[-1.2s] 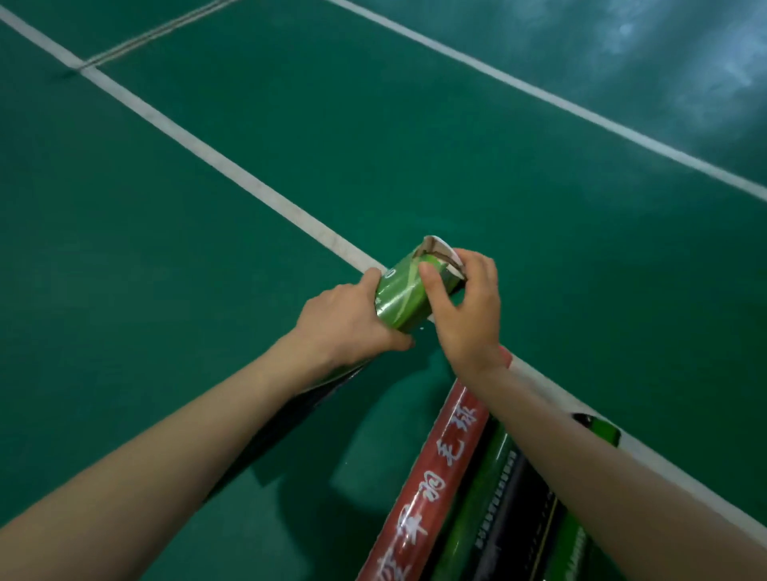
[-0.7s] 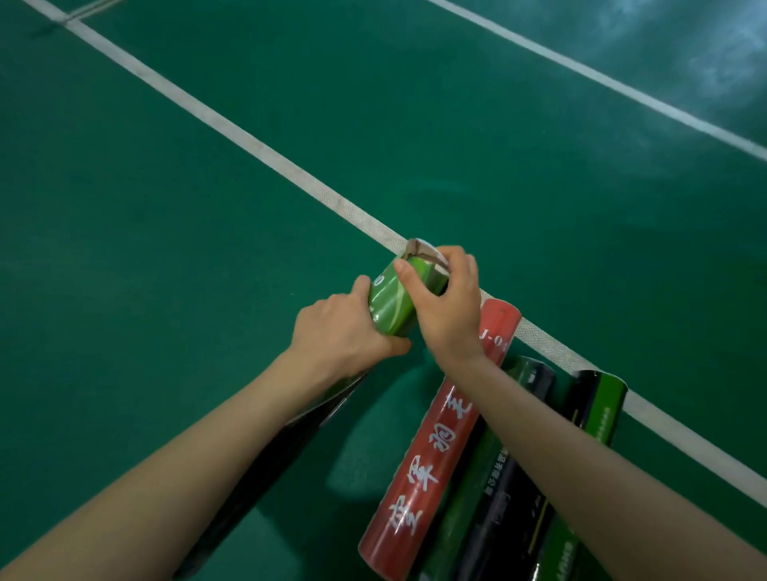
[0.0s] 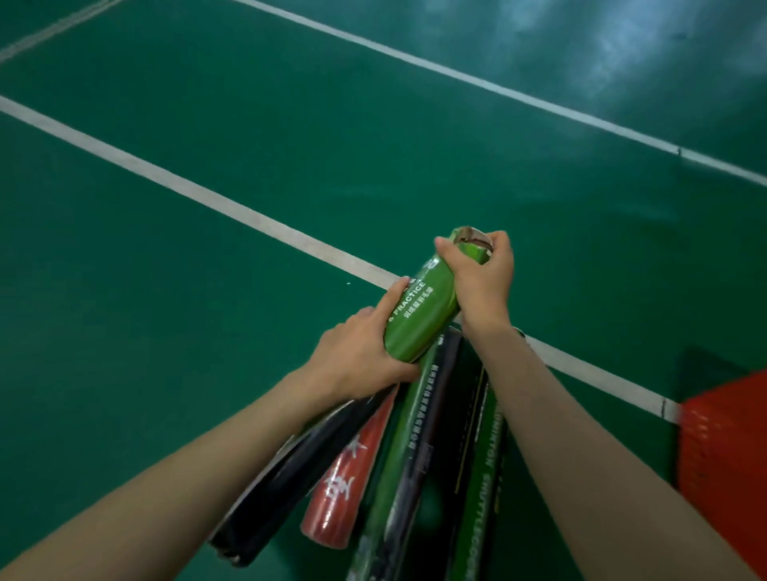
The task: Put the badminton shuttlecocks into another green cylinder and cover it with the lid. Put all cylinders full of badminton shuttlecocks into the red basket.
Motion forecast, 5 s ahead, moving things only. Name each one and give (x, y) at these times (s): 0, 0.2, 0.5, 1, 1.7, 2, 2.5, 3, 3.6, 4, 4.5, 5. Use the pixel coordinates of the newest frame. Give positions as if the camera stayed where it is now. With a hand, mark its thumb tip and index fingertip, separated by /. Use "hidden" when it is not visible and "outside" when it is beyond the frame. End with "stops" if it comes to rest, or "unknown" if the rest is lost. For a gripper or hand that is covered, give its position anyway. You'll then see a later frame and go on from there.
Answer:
green and black practice tube with torn end: (360, 389) (393, 412) (403, 445) (421, 448) (516, 424) outside outside outside outside outside outside outside
green and black tube with yellow stripe: (479, 461) (479, 461) (479, 461) (482, 468) (636, 421) outside outside outside outside outside outside outside
left hand: (426, 367)/(412, 269) (461, 394)/(442, 289) (467, 428)/(455, 327) (467, 446)/(433, 349) (595, 457)/(505, 401) outside outside outside outside outside outside (408, 492)/(403, 454)
right hand: (433, 234)/(465, 246) (461, 250)/(489, 261) (485, 295)/(502, 306) (447, 476)/(507, 438) (612, 412)/(653, 372) outside outside outside outside outside outside (490, 538)/(501, 457)

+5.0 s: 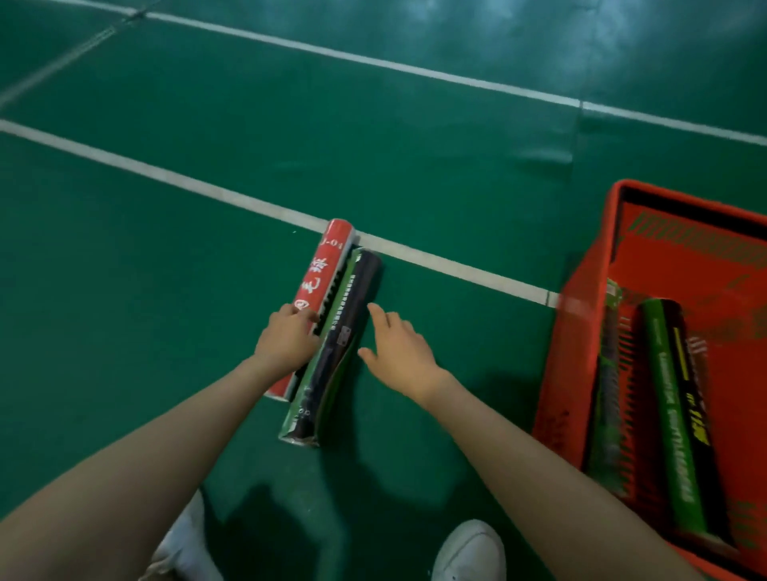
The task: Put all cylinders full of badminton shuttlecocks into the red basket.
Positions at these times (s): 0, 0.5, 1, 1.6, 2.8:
red and white shuttlecock tube: (310, 305) (312, 300) (319, 301) (541, 204) (640, 367)
black and green plastic-wrapped tube: (334, 344) (335, 339) (379, 317) (751, 226) (660, 392)
left hand: (315, 336)/(316, 318) (296, 376)/(276, 351) (325, 341)/(307, 330) (564, 309)/(501, 232) (695, 427)/(626, 354)
right hand: (360, 346)/(371, 300) (296, 383)/(353, 346) (358, 334)/(386, 294) (678, 315)/outside (649, 443)/(674, 422)

